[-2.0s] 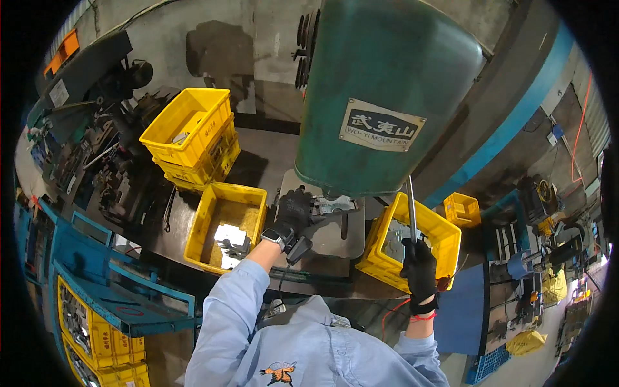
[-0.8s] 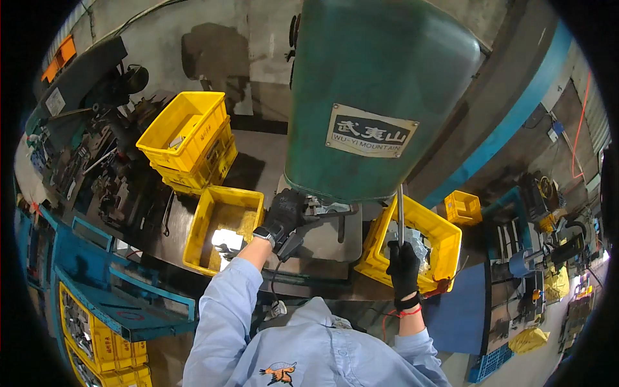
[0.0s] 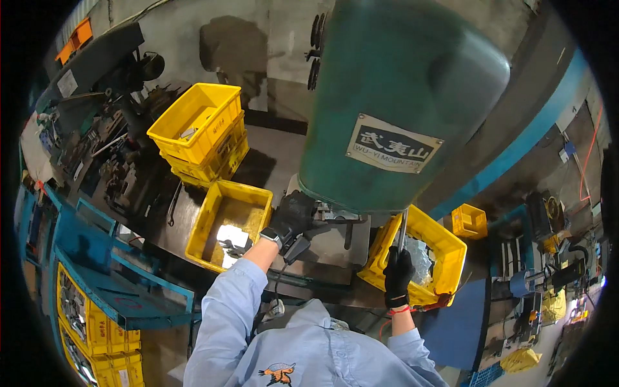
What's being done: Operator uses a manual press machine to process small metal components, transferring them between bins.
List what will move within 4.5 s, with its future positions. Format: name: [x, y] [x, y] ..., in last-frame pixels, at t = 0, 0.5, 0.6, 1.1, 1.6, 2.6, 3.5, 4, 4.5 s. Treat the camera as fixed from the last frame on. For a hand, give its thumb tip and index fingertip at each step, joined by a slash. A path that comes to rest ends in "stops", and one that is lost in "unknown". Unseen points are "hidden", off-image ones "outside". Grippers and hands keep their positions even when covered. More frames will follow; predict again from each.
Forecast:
left hand: [316, 211]/[317, 199] [313, 222]/[312, 208] [315, 223]/[313, 206] [321, 219]/[316, 201] [325, 223]/[316, 204] [319, 218]/[314, 202] [321, 217]/[317, 203] [319, 208]/[319, 199] [320, 210]/[318, 199]
right hand: [390, 252]/[390, 256] [390, 247]/[390, 249] [391, 246]/[390, 247] [389, 242]/[389, 248] [396, 250]/[396, 253] [404, 258]/[400, 258] [398, 254]/[396, 255] [395, 248]/[394, 253] [393, 247]/[391, 247]

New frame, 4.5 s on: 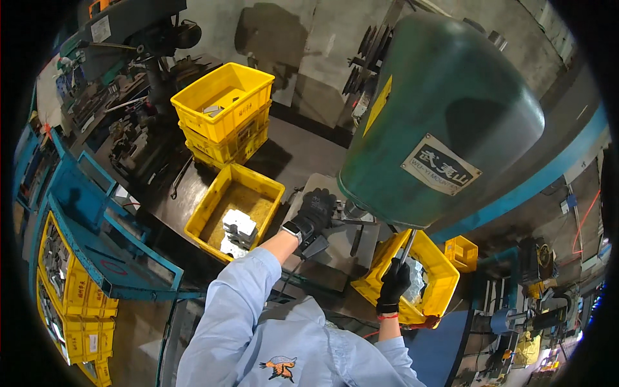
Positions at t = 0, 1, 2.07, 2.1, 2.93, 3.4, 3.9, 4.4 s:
steel press lever with black knob: [408, 247] [411, 248] [420, 249] [421, 249] [420, 249] [410, 249] stops
dark steel holding fixture: [350, 218] [346, 217] [346, 216] [346, 216] [335, 222] stops
silver notched metal plate: [356, 214] [352, 212] [352, 211] [352, 211] [341, 215] stops
left hand: [330, 213]/[330, 203] [335, 218]/[329, 205] [336, 215]/[327, 203] [337, 215]/[328, 203] [316, 218]/[316, 203] [313, 221]/[316, 205] stops
right hand: [393, 263]/[391, 262] [397, 266]/[395, 267] [408, 273]/[403, 275] [410, 274]/[404, 275] [406, 274]/[403, 273] [396, 266]/[394, 271] [395, 265]/[393, 263] [394, 260]/[391, 264]

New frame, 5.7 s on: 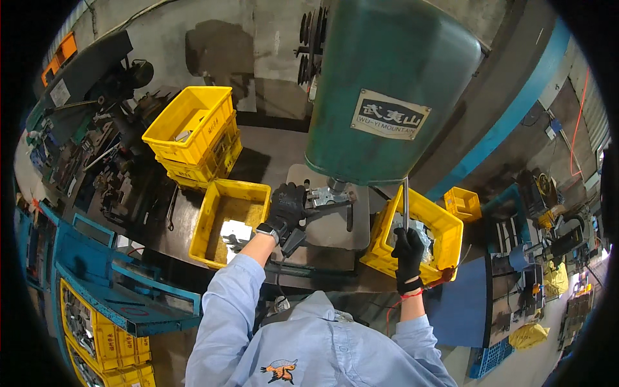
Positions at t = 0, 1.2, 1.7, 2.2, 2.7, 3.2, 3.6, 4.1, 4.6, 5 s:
right hand: [398, 232]/[397, 232] [411, 235]/[405, 235] [410, 236]/[406, 235] [403, 234]/[399, 235] [395, 231]/[393, 233] [395, 231]/[393, 229] [395, 228]/[392, 227] [392, 226]/[390, 225] [397, 232]/[395, 232] [402, 236]/[399, 234]

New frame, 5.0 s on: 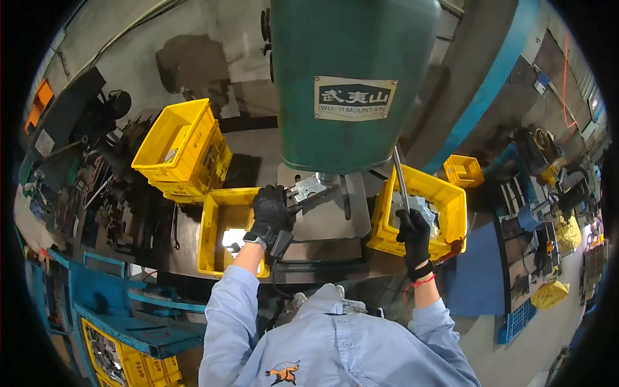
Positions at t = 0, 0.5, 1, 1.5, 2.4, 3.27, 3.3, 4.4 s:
steel press lever with black knob: [401, 182] [404, 181] [416, 186] stops
dark steel holding fixture: [308, 197] [310, 198] [313, 200] [321, 210] [333, 222] stops
silver notched metal plate: [309, 188] [310, 187] [312, 190] [321, 201] [320, 215] [318, 214] [318, 214] hidden
silver notched metal plate: hidden hidden hidden hidden hidden [267, 228] [270, 230] [305, 229]
left hand: [298, 209]/[283, 194] [297, 206]/[283, 194] [299, 209]/[286, 194] [310, 220]/[296, 205] [234, 237]/[230, 237] [258, 238]/[252, 216] [260, 239]/[255, 216] [297, 242]/[295, 215]
right hand: [402, 216]/[399, 215] [406, 214]/[402, 214] [434, 228]/[424, 213] [422, 231]/[406, 215] [330, 222]/[321, 207] [326, 216]/[319, 206] [326, 215]/[319, 206] [349, 253]/[343, 236]

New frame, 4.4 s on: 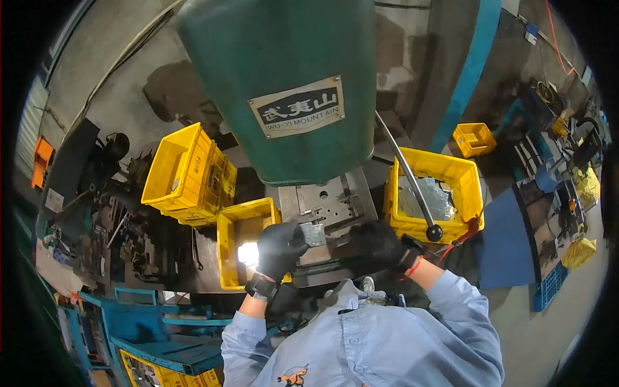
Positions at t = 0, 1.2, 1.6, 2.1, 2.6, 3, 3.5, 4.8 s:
steel press lever with black knob: [408, 172] [408, 172] [408, 172] [416, 191] [408, 184] [410, 179] [409, 185] [414, 164]
dark steel holding fixture: [331, 231] [326, 227] [317, 229] [293, 235] [282, 238] [284, 238] [283, 235] [288, 231]
silver notched metal plate: [311, 234] [334, 212] [334, 211] [329, 205] [324, 196] [325, 195] stops
left hand: [306, 248]/[300, 222] [331, 227]/[309, 204] [328, 225]/[310, 208] [321, 216]/[304, 207] [319, 208]/[303, 199] [318, 204]/[303, 195] [322, 206]/[306, 197] [324, 203]/[308, 191]
right hand: [362, 250]/[351, 234] [348, 215]/[349, 193] [371, 207]/[371, 188] [446, 209]/[445, 183] [439, 205]/[434, 202] [442, 202]/[435, 198] [441, 211]/[431, 191] [433, 182]/[425, 181]

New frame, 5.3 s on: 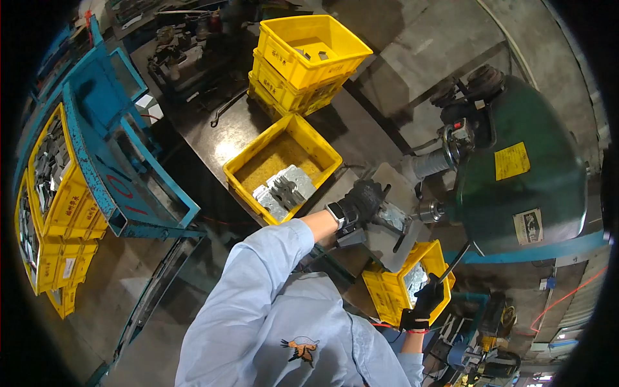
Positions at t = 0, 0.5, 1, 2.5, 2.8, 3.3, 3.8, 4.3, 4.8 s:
steel press lever with black knob: [451, 267] [445, 265] [444, 260] [451, 249] [452, 256] [447, 270] [449, 274] [445, 272] [440, 268]
left hand: [380, 210]/[385, 192] [379, 225]/[383, 192] [380, 226]/[385, 191] [381, 214]/[389, 186] [383, 215]/[388, 186] [382, 227]/[377, 199] [376, 216]/[373, 198] [385, 223]/[382, 203] [381, 215]/[380, 200]
right hand: [432, 281]/[431, 274] [426, 278]/[425, 272] [425, 275]/[425, 268] [428, 262]/[430, 256] [429, 275]/[431, 270] [435, 284]/[430, 280] [440, 289]/[434, 285] [435, 286]/[430, 281] [429, 281]/[425, 277]

